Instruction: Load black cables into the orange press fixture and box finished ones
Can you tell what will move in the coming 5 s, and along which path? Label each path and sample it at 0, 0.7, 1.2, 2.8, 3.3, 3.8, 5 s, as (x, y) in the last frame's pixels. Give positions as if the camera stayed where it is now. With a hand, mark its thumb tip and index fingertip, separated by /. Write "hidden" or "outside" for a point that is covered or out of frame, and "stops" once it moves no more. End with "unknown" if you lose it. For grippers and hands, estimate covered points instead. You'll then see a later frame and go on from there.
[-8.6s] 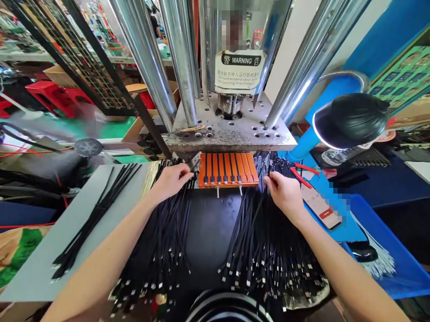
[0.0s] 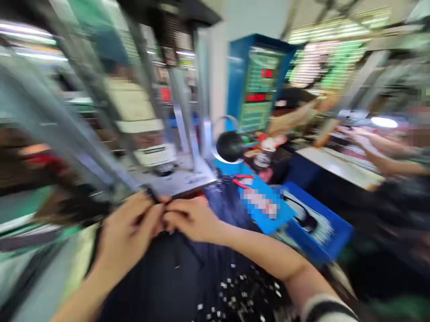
flat black cable: (165, 224) (151, 245) (117, 242) hidden hidden hidden hidden
flat black cable: (185, 240) (166, 247) (126, 237) hidden hidden hidden hidden
left hand: (174, 204)/(173, 218) (144, 213)/(151, 227) (106, 218)/(104, 227) unknown
right hand: (154, 223)/(157, 235) (149, 226)/(150, 237) (161, 280)/(170, 282) unknown

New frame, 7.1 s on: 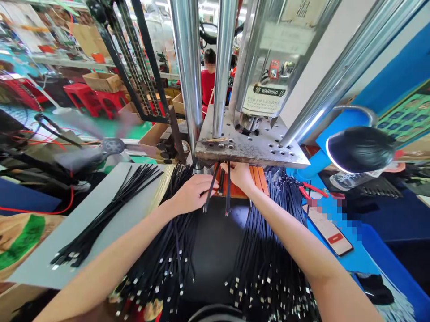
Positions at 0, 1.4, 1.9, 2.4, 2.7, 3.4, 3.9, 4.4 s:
flat black cable: (212, 182) (220, 176) stops
flat black cable: hidden hidden hidden hidden (210, 180) (235, 173) (236, 160) (251, 173)
flat black cable: hidden hidden hidden (266, 191) (233, 204) (235, 174) (243, 159) (256, 177)
left hand: (214, 191)/(218, 188) (212, 164)/(213, 163) unknown
right hand: (223, 162)/(226, 172) (255, 177)/(256, 178) (264, 189)/(277, 195) (258, 196)/(259, 204) (230, 202)/(225, 210) (227, 214)/(227, 218) (227, 187)/(226, 185) (236, 161)/(236, 169)

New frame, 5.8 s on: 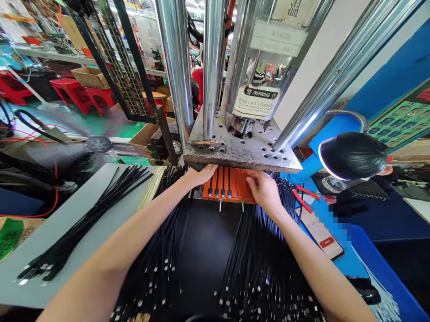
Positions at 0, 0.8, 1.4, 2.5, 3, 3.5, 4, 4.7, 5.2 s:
flat black cable: hidden (176, 190) (211, 212) (235, 194) (240, 189) (239, 182) stops
flat black cable: hidden (266, 211) (219, 222) (240, 192) (246, 189) (247, 180) stops
flat black cable: hidden hidden hidden hidden hidden hidden (197, 187) (243, 201) (272, 173)
flat black cable: hidden hidden hidden hidden hidden hidden (258, 209) (253, 203) (276, 176)
left hand: (218, 164)/(216, 160) (177, 181)/(175, 181) (228, 188)/(207, 193) (234, 210)/(243, 197) (244, 179)/(242, 171) (217, 165)/(217, 161) (203, 185)/(202, 186) (272, 173)/(263, 183) unknown
right hand: (249, 177)/(246, 174) (260, 207)/(259, 210) (209, 209)/(208, 221) (240, 174)/(236, 175) (246, 167)/(243, 168) (258, 179)/(257, 181) (256, 201)/(259, 207) (251, 194)/(249, 197) (248, 221)/(248, 225)

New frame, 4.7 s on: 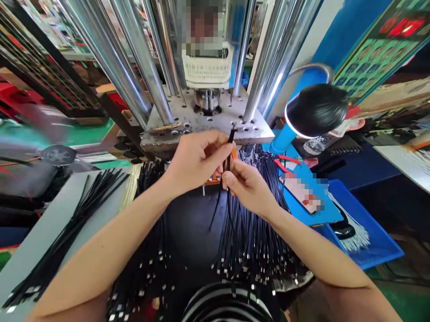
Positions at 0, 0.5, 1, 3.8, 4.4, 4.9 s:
flat black cable: (221, 183) (248, 149) (252, 159) (235, 172) (235, 172) hidden
flat black cable: (228, 183) (252, 152) (259, 161) (239, 172) (239, 172) hidden
right hand: (219, 176)/(221, 179) (227, 202)/(227, 206) (229, 154)/(231, 158) unknown

